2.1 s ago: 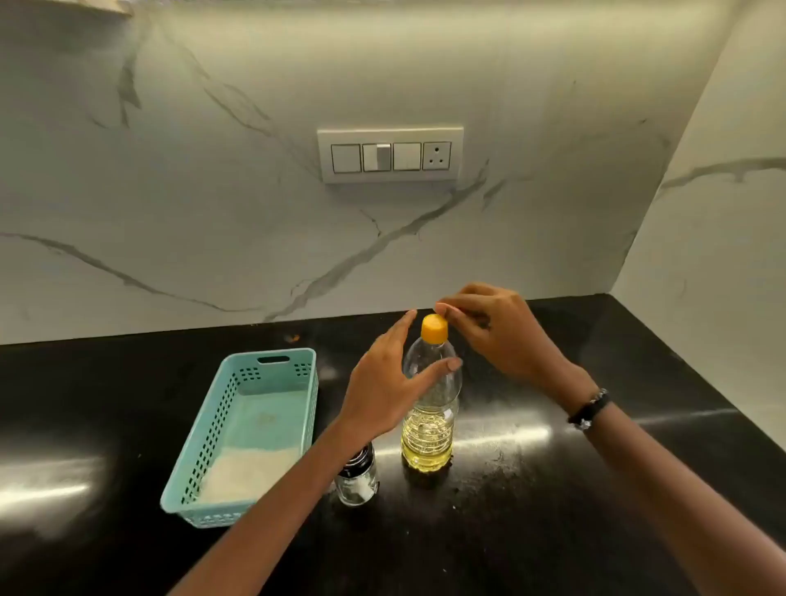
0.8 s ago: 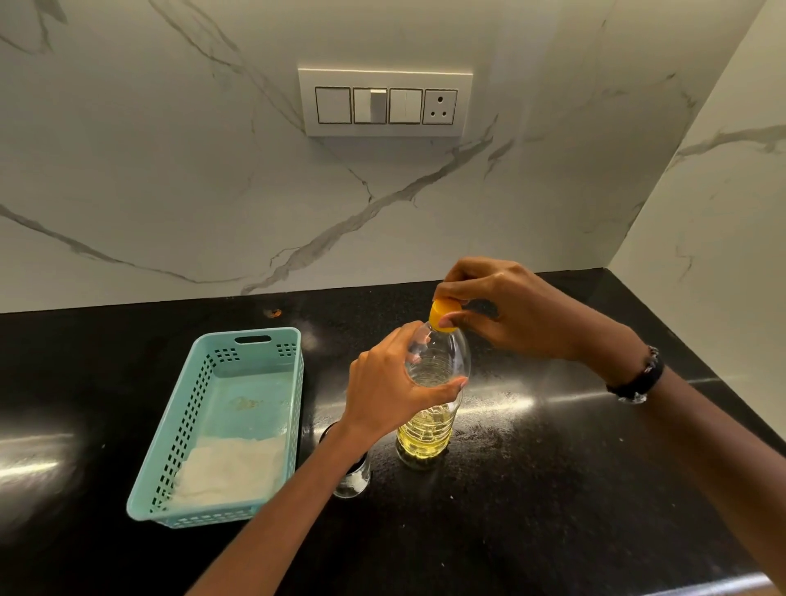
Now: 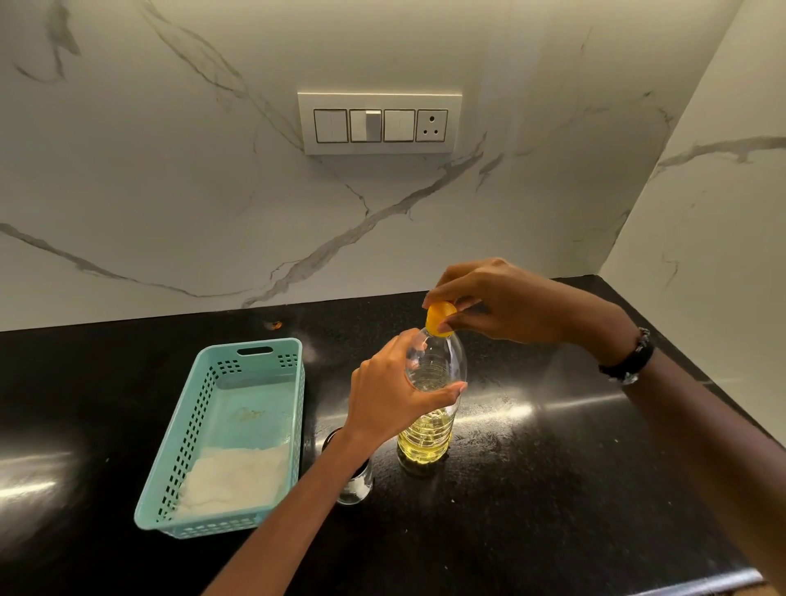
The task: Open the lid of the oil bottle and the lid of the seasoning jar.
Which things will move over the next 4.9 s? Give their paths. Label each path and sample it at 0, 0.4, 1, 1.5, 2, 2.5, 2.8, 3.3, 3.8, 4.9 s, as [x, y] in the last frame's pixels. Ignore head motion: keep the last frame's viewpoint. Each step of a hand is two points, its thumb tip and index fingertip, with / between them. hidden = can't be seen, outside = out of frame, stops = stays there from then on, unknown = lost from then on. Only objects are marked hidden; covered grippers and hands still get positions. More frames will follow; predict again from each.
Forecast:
yellow bottle cap: [441, 312] [484, 353] [470, 512] [477, 516] hidden hidden hidden hidden [475, 515] [475, 515]
black seasoning jar lid: [354, 456] [354, 456] [354, 456] [354, 456] [349, 450] [341, 449] [338, 444] [378, 446] [398, 507] [403, 513]
left hand: [467, 381]/[431, 330] [440, 385]/[392, 328] [455, 537]/[462, 497] [460, 533]/[466, 495] [325, 466]/[306, 433] [321, 470]/[308, 439] [316, 473]/[302, 440] [330, 502]/[334, 481] [379, 522]/[387, 499] [386, 494]/[397, 458]
right hand: [442, 324]/[422, 302] [485, 380]/[475, 341] [468, 528]/[471, 502] [472, 535]/[477, 495] [362, 453]/[349, 434] [345, 443]/[339, 442] [355, 432]/[346, 444] [397, 449]/[390, 434] [419, 496]/[401, 495] [439, 473]/[440, 449]

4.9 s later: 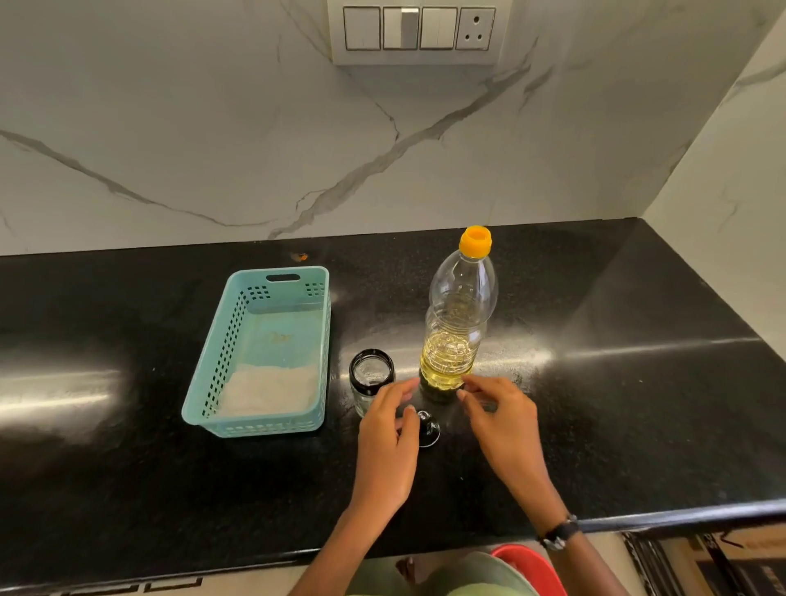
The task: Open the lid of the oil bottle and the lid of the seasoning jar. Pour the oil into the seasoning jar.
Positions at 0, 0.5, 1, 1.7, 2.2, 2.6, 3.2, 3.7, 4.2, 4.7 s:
clear plastic oil bottle: [458, 313] [460, 312] [455, 306] [454, 313] [465, 319] [479, 332] [493, 317] [499, 308] [501, 302] [503, 300]
left hand: [411, 406]/[423, 374] [467, 332]/[429, 276] [492, 320]/[439, 264] [467, 335]/[447, 268] [409, 377]/[375, 310] [401, 385]/[373, 334] [414, 376]/[378, 328] stops
right hand: [462, 393]/[464, 372] [450, 334]/[475, 277] [432, 332]/[462, 290] [428, 335]/[445, 279] [443, 348]/[454, 283] [453, 361]/[456, 302] [471, 350]/[462, 296] [479, 330]/[465, 284] [482, 325]/[464, 283] [481, 324]/[463, 280]

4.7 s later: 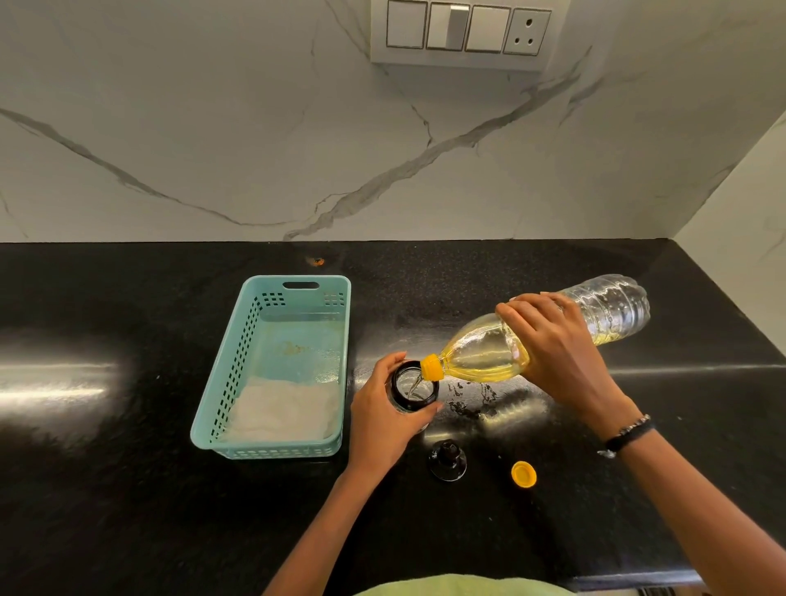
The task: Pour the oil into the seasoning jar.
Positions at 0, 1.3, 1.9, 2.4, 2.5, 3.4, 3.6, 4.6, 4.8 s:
clear plastic oil bottle: [543, 329] [549, 321] [552, 314] [556, 312] [556, 311] [562, 301] [564, 298] [560, 304] [555, 311]
right hand: [516, 353]/[501, 306] [522, 342]/[507, 298] [523, 334]/[508, 292] [524, 331]/[510, 291] [525, 329]/[510, 290] [525, 321]/[516, 278] [527, 319]/[518, 275] [527, 322]/[512, 284] [526, 327]/[509, 291]

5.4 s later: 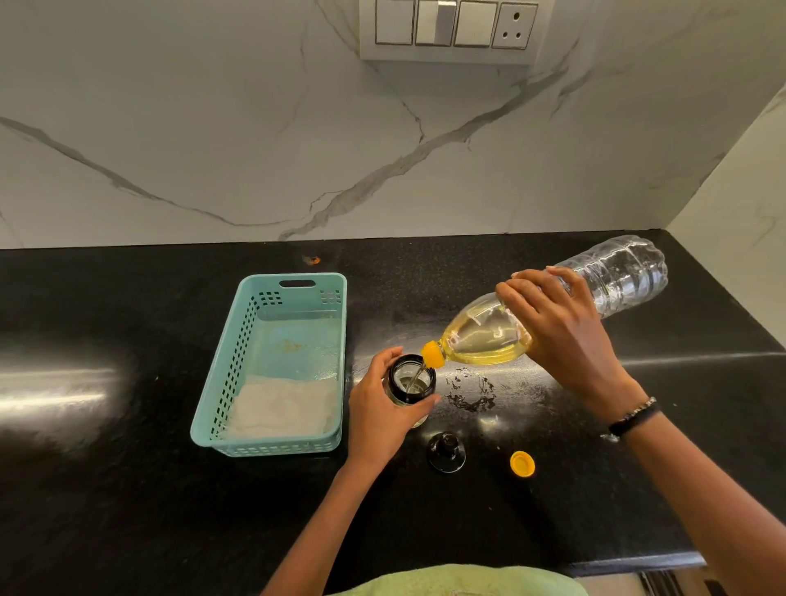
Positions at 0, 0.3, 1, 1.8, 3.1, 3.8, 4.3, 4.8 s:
clear plastic oil bottle: [550, 302] [554, 298] [558, 294] [555, 295] [550, 297] [557, 281] [559, 274] [546, 300]
right hand: [525, 316]/[503, 285] [526, 314]/[506, 279] [535, 308]/[509, 278] [534, 307]/[506, 280] [530, 306]/[503, 280] [531, 287]/[507, 265] [527, 280]/[507, 257] [528, 308]/[501, 280]

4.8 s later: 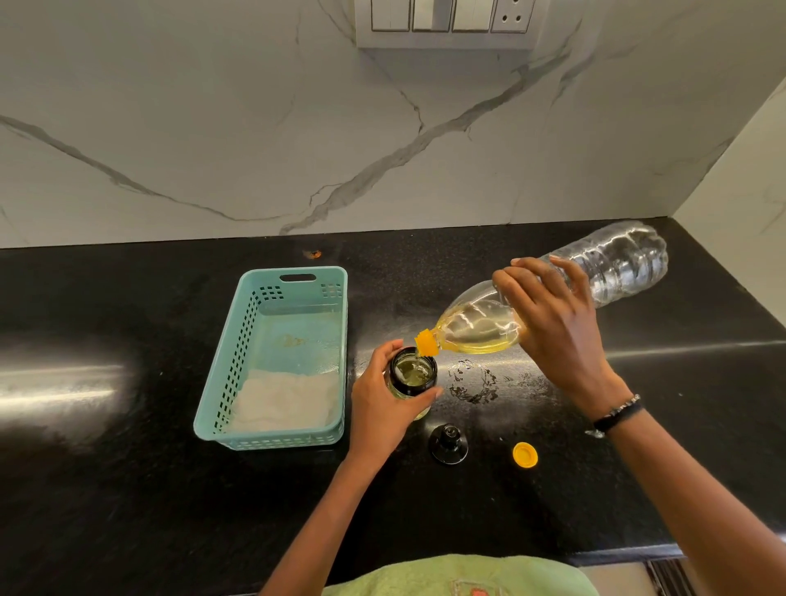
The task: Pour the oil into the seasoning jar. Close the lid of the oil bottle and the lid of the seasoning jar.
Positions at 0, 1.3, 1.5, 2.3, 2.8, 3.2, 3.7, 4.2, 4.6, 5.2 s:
clear plastic oil bottle: [548, 290] [508, 316] [504, 317] [512, 320] [512, 320] [512, 320] [512, 320] [509, 324] [507, 322] [506, 317]
yellow bottle cap: [524, 455] [524, 455] [524, 455] [524, 455] [526, 451] [544, 408] [596, 265] [561, 228] [538, 236] [536, 237]
left hand: [444, 393]/[406, 344] [459, 332]/[467, 296] [457, 331]/[465, 297] [500, 404]/[510, 376] [510, 460]/[518, 428] [520, 421]/[537, 387] [565, 299]/[575, 248] [560, 306]/[520, 243] [555, 304]/[532, 252] [555, 296]/[535, 252]
right hand: [529, 299]/[502, 270] [469, 332]/[500, 281] [467, 333]/[493, 291] [525, 387]/[537, 356] [521, 467]/[522, 433] [540, 426]/[542, 393] [589, 294]/[597, 243] [561, 246]/[546, 209] [534, 247]/[514, 223] [532, 246]/[525, 230]

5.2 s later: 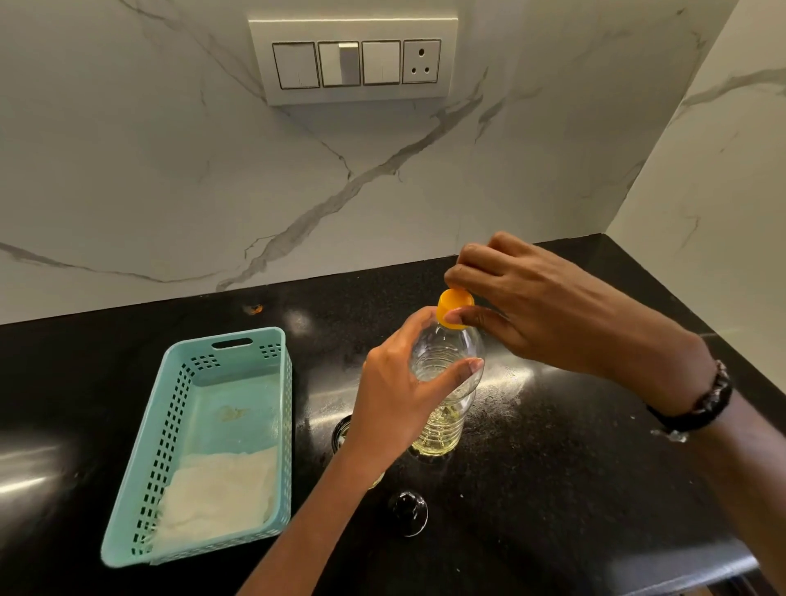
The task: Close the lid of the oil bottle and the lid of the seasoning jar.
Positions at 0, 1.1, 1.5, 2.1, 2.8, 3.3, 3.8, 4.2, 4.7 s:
black seasoning jar lid: [408, 512] [408, 512] [408, 512] [408, 506] [355, 432] [352, 435] stops
left hand: [483, 360]/[459, 313] [406, 446]/[401, 416] [370, 522]/[378, 495] [377, 517]/[380, 494] [317, 439]/[327, 416] [340, 452]/[339, 415] [348, 454]/[342, 413] [316, 444]/[312, 407] [110, 472]/[125, 452]
right hand: [449, 315]/[447, 291] [458, 459]/[454, 439] [433, 500]/[429, 490] [431, 509]/[426, 495] [376, 459]/[355, 442] [370, 482]/[346, 457] [365, 451]/[352, 437] [353, 444]/[343, 430] [181, 504]/[178, 482]

